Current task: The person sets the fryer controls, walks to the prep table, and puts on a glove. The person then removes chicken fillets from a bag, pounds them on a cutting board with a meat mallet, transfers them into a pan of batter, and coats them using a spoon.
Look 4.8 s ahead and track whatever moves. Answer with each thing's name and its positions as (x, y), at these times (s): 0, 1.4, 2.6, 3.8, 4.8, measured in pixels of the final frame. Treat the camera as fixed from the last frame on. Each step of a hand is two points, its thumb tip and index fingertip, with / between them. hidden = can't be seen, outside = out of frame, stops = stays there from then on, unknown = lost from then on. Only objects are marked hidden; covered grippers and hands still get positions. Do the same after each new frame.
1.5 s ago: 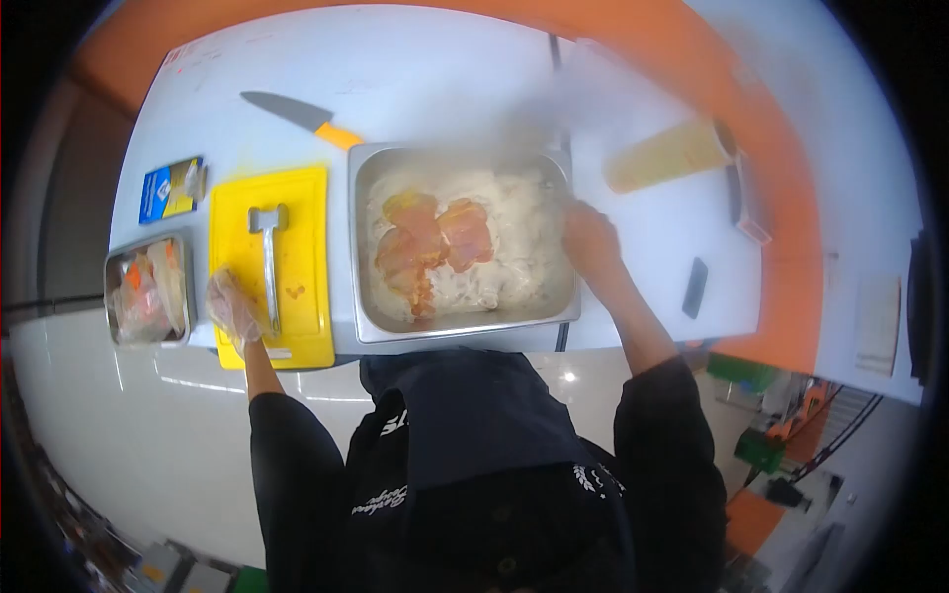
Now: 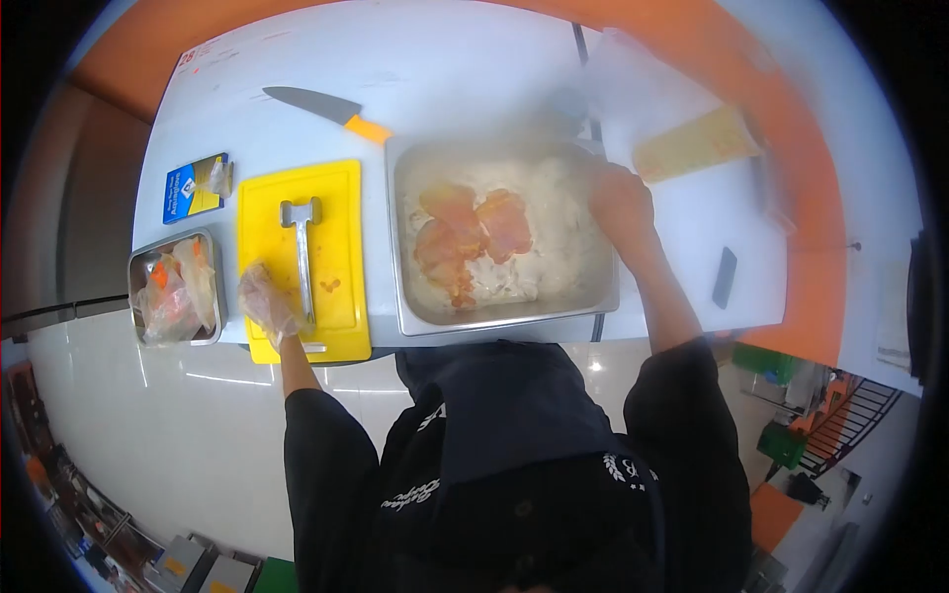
metal spoon: (571, 172) (485, 269) (509, 289) (498, 270) (568, 238)
right hand: (594, 187)/(595, 177) (524, 283)/(511, 274) (553, 279)/(553, 286) (530, 287)/(529, 288) (598, 247)/(588, 239)

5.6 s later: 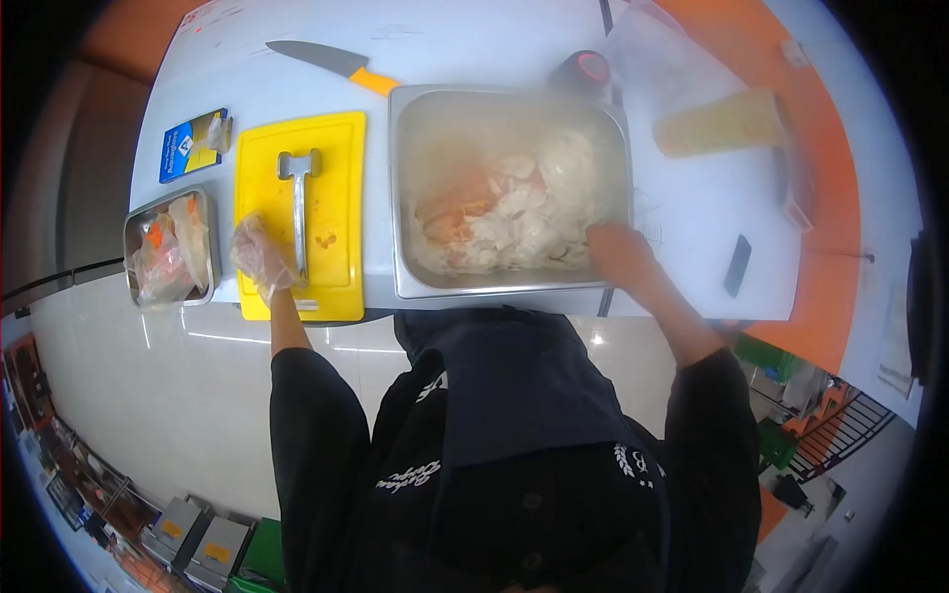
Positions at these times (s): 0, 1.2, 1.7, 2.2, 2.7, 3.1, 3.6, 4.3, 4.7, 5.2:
metal spoon: (572, 246) (585, 206) (588, 227) (574, 236) (577, 237) (587, 244) (589, 223) (584, 251) (575, 252) (557, 212)
right hand: (597, 249)/(599, 250) (616, 215)/(602, 202) (622, 238)/(619, 234) (599, 239)/(602, 241) (603, 239)/(606, 238) (613, 250)/(613, 250) (617, 225)/(616, 222) (608, 257)/(608, 256) (610, 248)/(612, 252) (609, 217)/(603, 215)

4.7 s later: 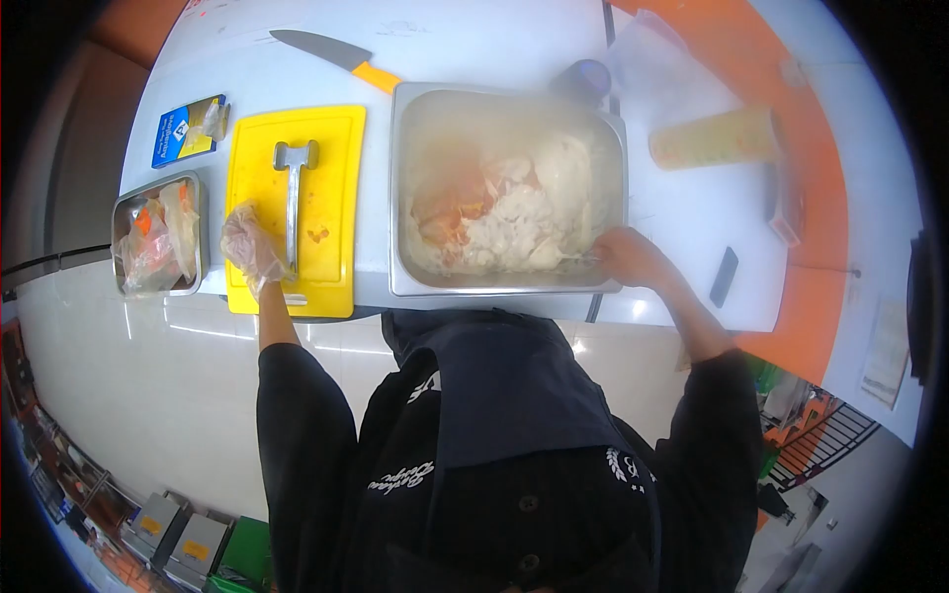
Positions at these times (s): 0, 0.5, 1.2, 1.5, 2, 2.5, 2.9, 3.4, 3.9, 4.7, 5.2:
metal spoon: (568, 256) (553, 217) (540, 165) (577, 163) (598, 182) (555, 172) (572, 150) (610, 183) (591, 226) (559, 169) (586, 198)
right hand: (603, 254)/(605, 259) (604, 224)/(598, 222) (589, 182)/(579, 169) (602, 179)/(591, 166) (622, 198)/(609, 185) (597, 188)/(589, 175) (597, 176)/(590, 163) (628, 212)/(627, 201) (605, 230)/(595, 227) (591, 188)/(587, 178) (620, 233)/(619, 224)

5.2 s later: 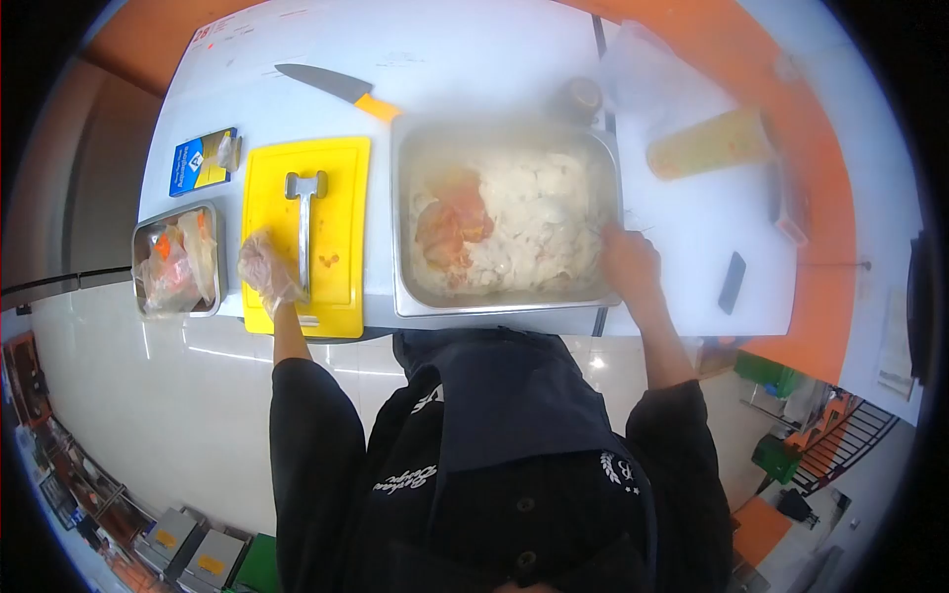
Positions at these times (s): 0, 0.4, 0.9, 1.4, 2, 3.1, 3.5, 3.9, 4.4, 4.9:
metal spoon: (581, 215) (549, 242) (470, 273) (463, 283) (488, 234) (467, 272) (473, 271) (475, 232) (504, 157) (488, 160)
right hand: (616, 247)/(615, 238) (573, 259)/(572, 254) (489, 280)/(502, 281) (499, 281)/(505, 290) (523, 246)/(528, 248) (481, 270)/(492, 275) (505, 261)/(508, 271) (518, 235)/(516, 234) (526, 179)/(523, 174) (500, 153)/(501, 167)

